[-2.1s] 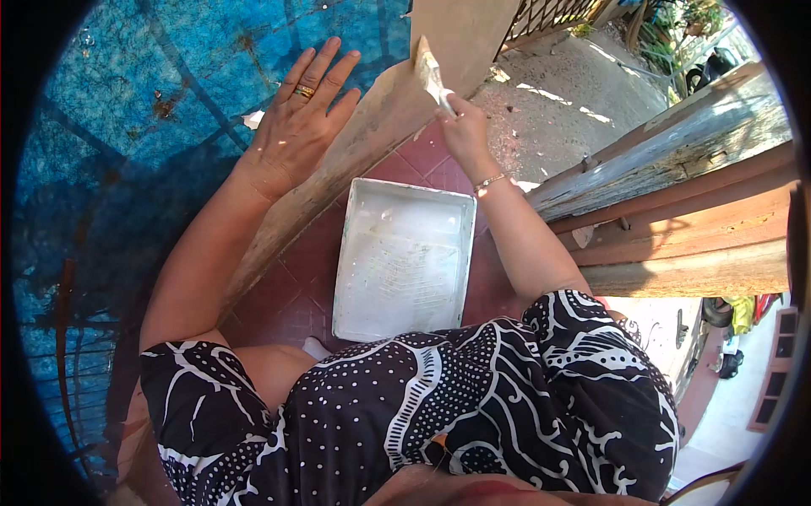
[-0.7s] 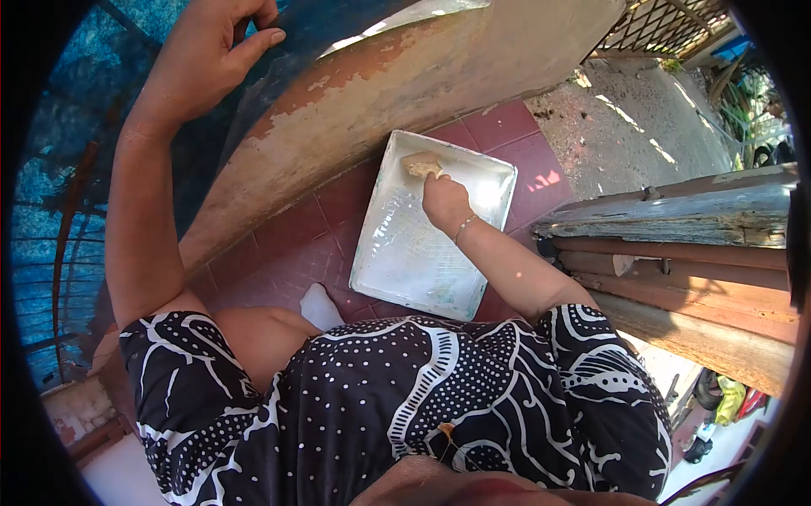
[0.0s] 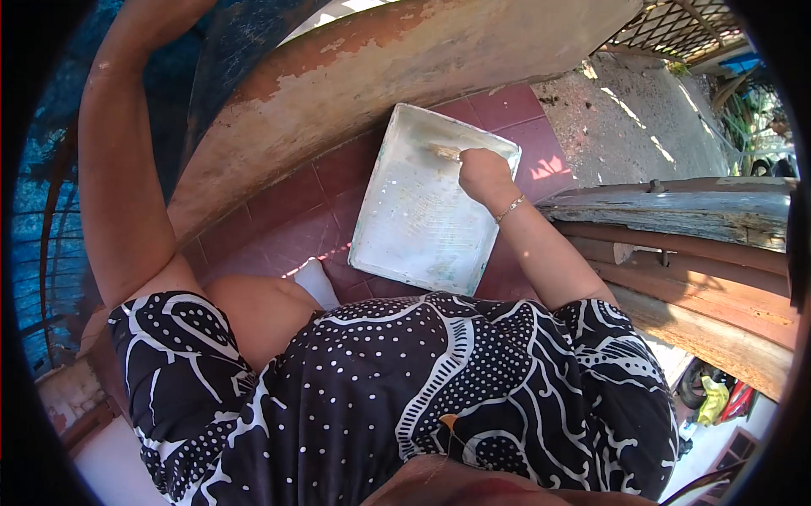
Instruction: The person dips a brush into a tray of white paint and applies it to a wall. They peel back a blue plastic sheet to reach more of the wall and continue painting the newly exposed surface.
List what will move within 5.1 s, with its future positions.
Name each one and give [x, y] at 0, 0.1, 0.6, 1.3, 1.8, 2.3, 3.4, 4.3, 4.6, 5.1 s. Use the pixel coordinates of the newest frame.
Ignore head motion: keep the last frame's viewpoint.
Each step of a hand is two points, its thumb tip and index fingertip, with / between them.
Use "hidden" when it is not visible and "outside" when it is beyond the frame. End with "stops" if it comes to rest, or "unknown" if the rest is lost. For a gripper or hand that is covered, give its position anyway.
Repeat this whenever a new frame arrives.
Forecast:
paintbrush with white handle: [447, 153] [459, 150] [436, 154] [487, 147] [428, 95] [492, 29] [487, 40] [396, 49] [550, 35] [342, 108]
blue plastic sheet: [196, 76] [196, 76] [197, 71] [198, 66] [196, 58] [201, 55] [200, 52] [206, 49] [210, 41] [223, 33]
right hand: [464, 165]/[461, 164] [478, 162]/[476, 162] [464, 165]/[466, 164] [513, 170]/[499, 159] [463, 128]/[455, 112] [509, 58]/[517, 50] [495, 76]/[502, 71] [427, 84]/[434, 76] [544, 58]/[551, 59] [377, 132]/[380, 120]

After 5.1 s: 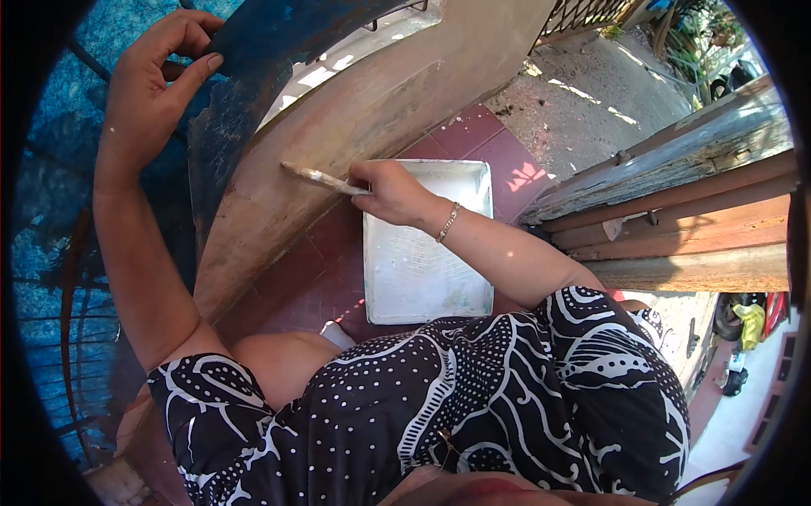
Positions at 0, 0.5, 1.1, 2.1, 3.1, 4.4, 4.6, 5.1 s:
paintbrush with white handle: [322, 178] [472, 94] [335, 165] [301, 166] [280, 212] [473, 103] [486, 87] [451, 117]
blue plastic sheet: [200, 133] [202, 135] [200, 137] [199, 141] [201, 133] [211, 120] [213, 115] [230, 99]
right hand: [359, 193]/[359, 181] [470, 116]/[476, 111] [371, 171]/[370, 160] [341, 172]/[338, 158] [314, 223]/[314, 214] [476, 119]/[474, 115] [477, 94]/[477, 100] [457, 126]/[459, 126]

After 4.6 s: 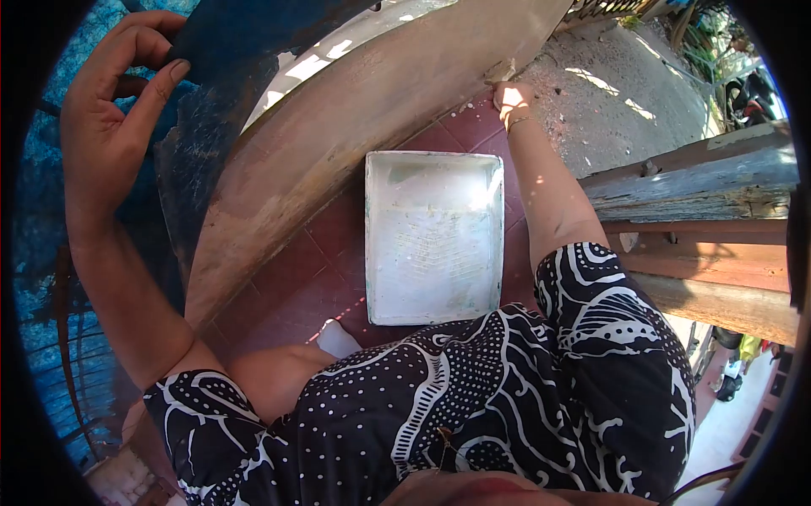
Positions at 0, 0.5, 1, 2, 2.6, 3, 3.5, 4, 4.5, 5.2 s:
paintbrush with white handle: [502, 73] [464, 108] [428, 110] [490, 69] [498, 45] [476, 87] [350, 134] [326, 146] [355, 86] [433, 25]
blue plastic sheet: [177, 133] [194, 112] [208, 96] [212, 83] [199, 91] [198, 100] [189, 119] [168, 159] [154, 189] [163, 170]
left hand: [167, 61]/[163, 54] [169, 64]/[167, 54] [170, 63]/[168, 56] [176, 60]/[170, 58] [174, 58]/[160, 59] [173, 59]/[160, 62] [176, 57]/[160, 63] [172, 59]/[155, 65] [168, 67]/[147, 68] [175, 62]/[159, 63]
right hand: [491, 80]/[491, 87] [470, 119]/[473, 118] [432, 145]/[439, 134] [483, 89]/[489, 87] [487, 60]/[493, 62] [479, 122]/[487, 112] [354, 189]/[366, 168] [379, 160]/[373, 144] [429, 119]/[399, 96] [482, 67]/[462, 39]

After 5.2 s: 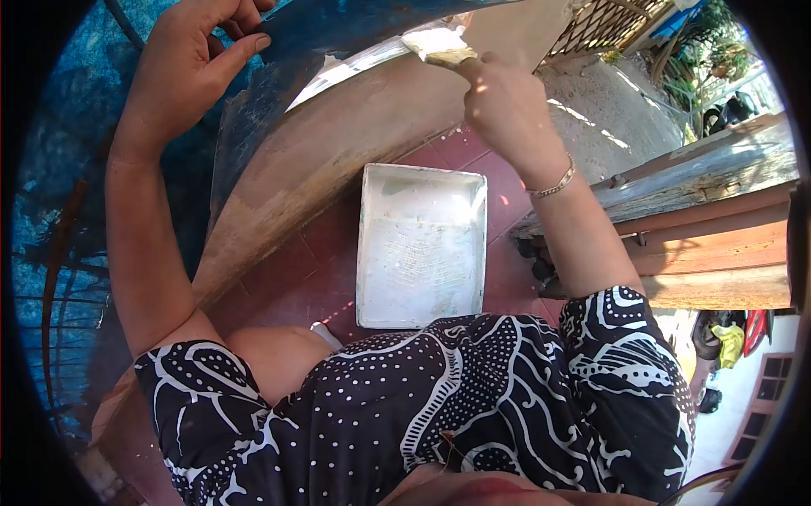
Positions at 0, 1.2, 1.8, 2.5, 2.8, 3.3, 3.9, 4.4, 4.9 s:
paintbrush with white handle: [446, 52] [303, 191] [519, 30] [486, 50] [501, 7] [509, 6] outside hidden hidden
blue plastic sheet: [222, 120] [249, 96] [244, 97] [243, 96] [249, 85] [247, 66] outside [174, 12] [157, 10]
left hand: [257, 33]/[247, 28] [258, 30]/[248, 29] [254, 34]/[240, 31] [244, 36]/[224, 36] [225, 39]/[203, 36] [216, 49]/[188, 36] [218, 76]/[194, 59] [182, 119]/[158, 108] [150, 135]/[154, 115]
right hand: [481, 88]/[467, 65] [347, 214]/[339, 188] [530, 65]/[533, 46] [494, 80]/[500, 70] [505, 36]/[511, 27] [515, 22]/[523, 10] outside unknown

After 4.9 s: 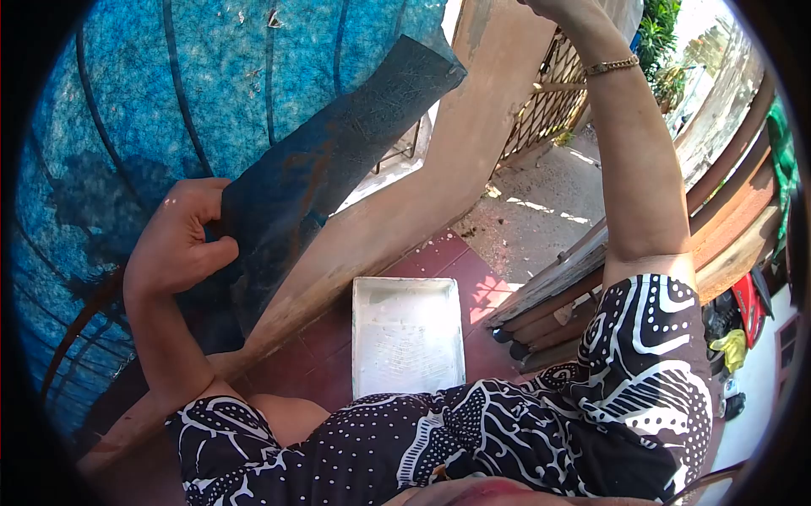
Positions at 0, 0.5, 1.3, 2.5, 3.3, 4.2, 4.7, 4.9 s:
paintbrush with white handle: hidden hidden outside [431, 166] [367, 205] [423, 172] [329, 254] [396, 230]
blue plastic sheet: [228, 154] [216, 160] [216, 160] [256, 200] [210, 240] [244, 249] [268, 301] [224, 212]
left hand: [226, 241]/[227, 228] [252, 242]/[231, 224] [247, 244]/[226, 229] [242, 239]/[242, 229] [172, 217]/[180, 172] [221, 222]/[221, 202] [298, 227]/[284, 219] [307, 226]/[299, 220]
right hand: outside outside outside [450, 185]/[452, 177] [402, 227]/[384, 211] [452, 186]/[452, 176] [366, 276]/[353, 261] [419, 256]/[416, 243]

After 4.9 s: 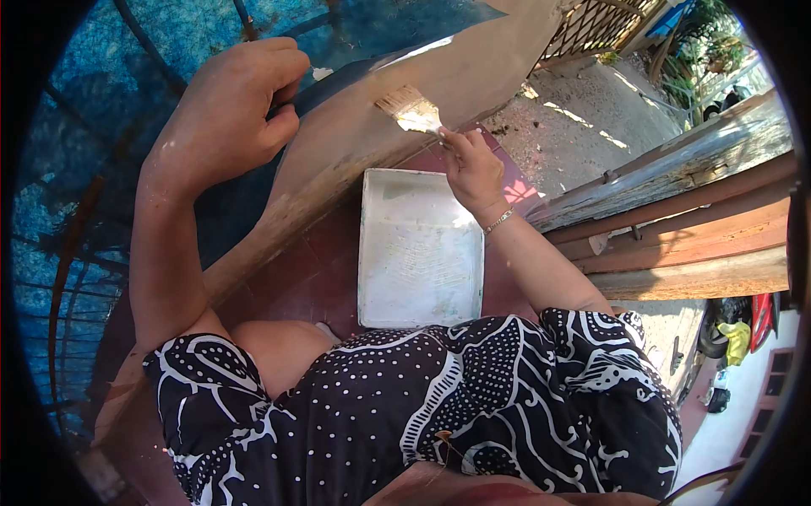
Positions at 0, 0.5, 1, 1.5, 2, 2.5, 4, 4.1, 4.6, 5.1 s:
paintbrush with white handle: [416, 114] [417, 109] [364, 120] [478, 126] [446, 201] [456, 174] [463, 137] [477, 117] [396, 136] [402, 131]
white plastic paint tray: [421, 250] [421, 250] [421, 250] [421, 250] [421, 250] [432, 239] [463, 209] stops
blue plastic sheet: [165, 101] [195, 82] [285, 82] [256, 132] [263, 128] [266, 128] hidden [288, 75] [303, 76] [295, 85]
left hand: [282, 100]/[269, 92] [295, 101]/[284, 87] [262, 92]/[249, 75] [263, 79]/[255, 64] [273, 79]/[268, 65] [277, 81]/[270, 66] unknown
right hand: [443, 146]/[440, 130] [408, 140]/[418, 124] [411, 136]/[407, 120] [508, 139]/[505, 126] [464, 203]/[465, 206] [474, 183]/[470, 180] [501, 138]/[492, 136] [516, 125]/[507, 121] [403, 167]/[406, 147] [426, 146]/[424, 132]

